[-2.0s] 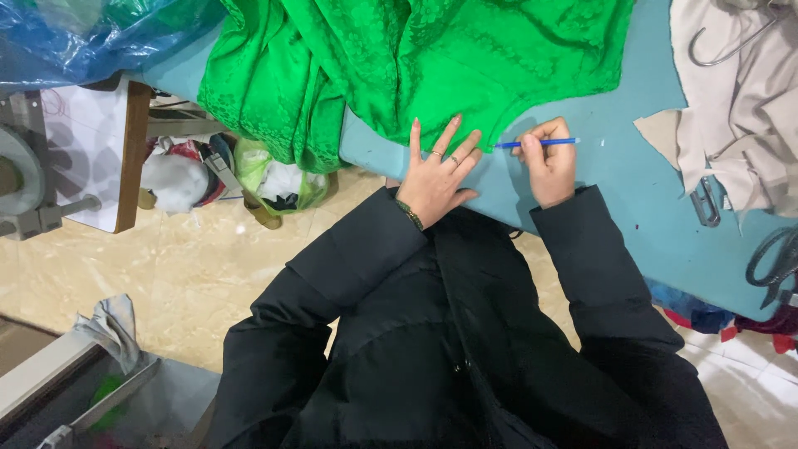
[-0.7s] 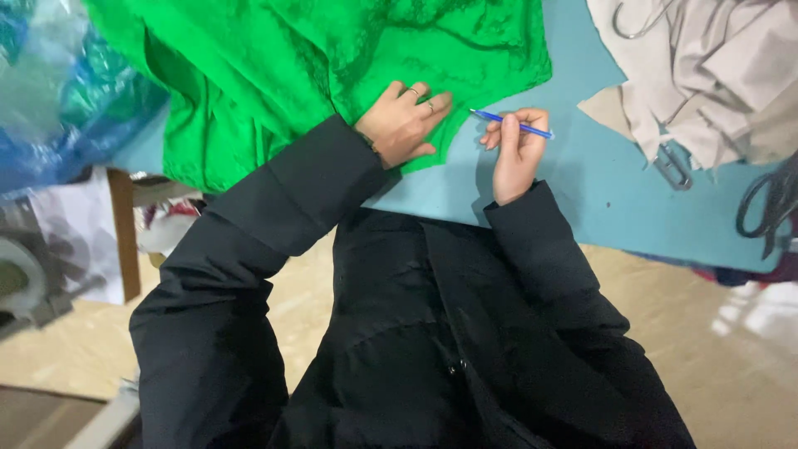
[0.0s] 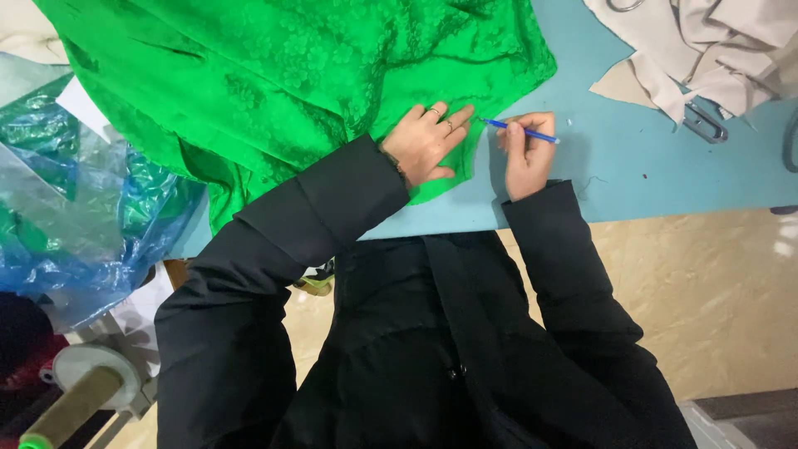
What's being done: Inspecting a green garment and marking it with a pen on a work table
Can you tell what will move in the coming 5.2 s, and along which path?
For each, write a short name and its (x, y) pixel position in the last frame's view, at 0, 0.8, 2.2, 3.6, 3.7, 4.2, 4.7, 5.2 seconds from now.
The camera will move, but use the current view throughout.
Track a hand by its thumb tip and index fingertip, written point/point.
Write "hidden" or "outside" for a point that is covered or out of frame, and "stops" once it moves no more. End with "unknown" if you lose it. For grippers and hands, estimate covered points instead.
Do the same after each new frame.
blue pen: (520, 130) (520, 132) (608, 65) (574, 61) (577, 64) (568, 55) (590, 52) (592, 53)
green patterned garment: (299, 81) (290, 63) (283, 44) stops
left hand: (451, 177)/(468, 125) (451, 167)/(467, 127) (470, 157)/(500, 106) (483, 134)/(515, 85) (483, 133)/(515, 85) (483, 133)/(516, 84) (481, 133)/(514, 83) (490, 128)/(517, 75)
right hand: (517, 121)/(518, 127) (513, 123)/(515, 128) (583, 65)/(577, 57) (551, 62)/(546, 60) (568, 59)/(548, 57) (544, 61)/(544, 60) (563, 61)/(566, 64) (553, 60)/(567, 65)

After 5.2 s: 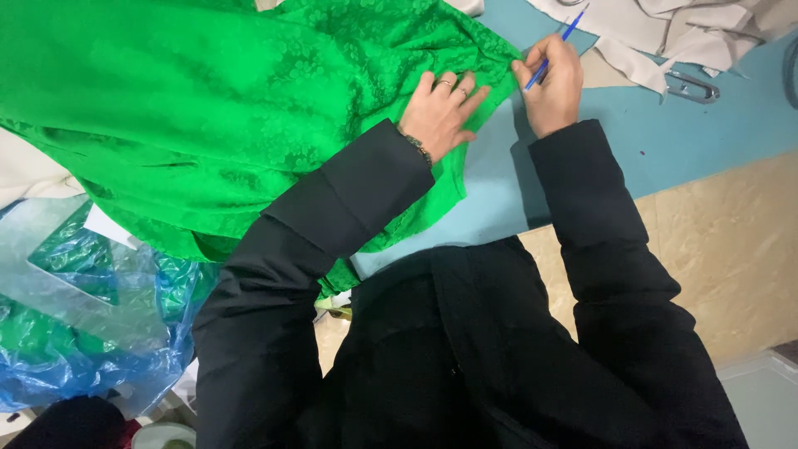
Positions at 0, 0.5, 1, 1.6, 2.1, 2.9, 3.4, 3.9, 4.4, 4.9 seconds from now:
blue pen: (555, 49) (581, 65) (551, 121) (520, 128) (510, 137) (531, 119) (507, 142) (503, 144) (499, 150) (507, 142)
left hand: (475, 140)/(488, 85) (468, 130)/(480, 75) (466, 125)/(495, 75) (443, 147)/(469, 109) (443, 146)/(470, 109) (443, 151)/(468, 108) (441, 176)/(458, 141) (440, 185)/(455, 149) stops
right hand: (519, 63)/(533, 67) (570, 58)/(560, 47) (545, 109)/(547, 116) (505, 118)/(515, 126) (494, 127)/(504, 133) (517, 108)/(524, 116) (489, 134)/(501, 137) (487, 135)/(498, 139) (481, 143)/(493, 147) (490, 133)/(499, 138)

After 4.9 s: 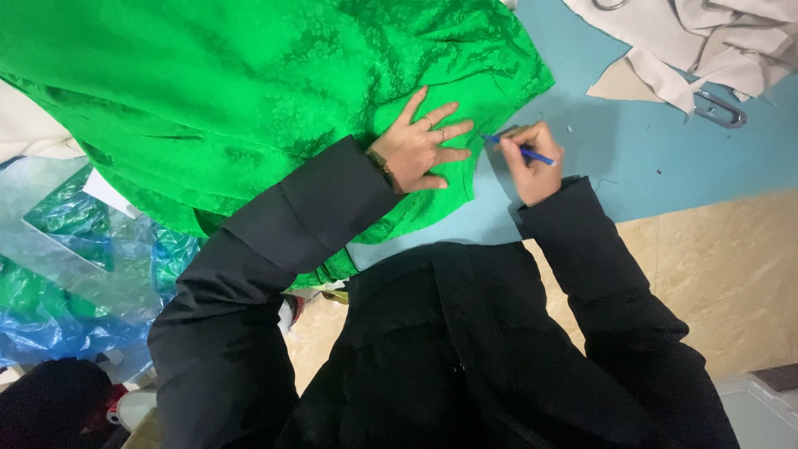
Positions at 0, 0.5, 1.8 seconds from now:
blue pen: (520, 150) (523, 145) (578, 75)
left hand: (447, 186)/(469, 155) (446, 186)/(468, 156) (503, 123)/(524, 72)
right hand: (503, 138)/(512, 144) (508, 131)/(520, 138) (542, 69)/(550, 73)

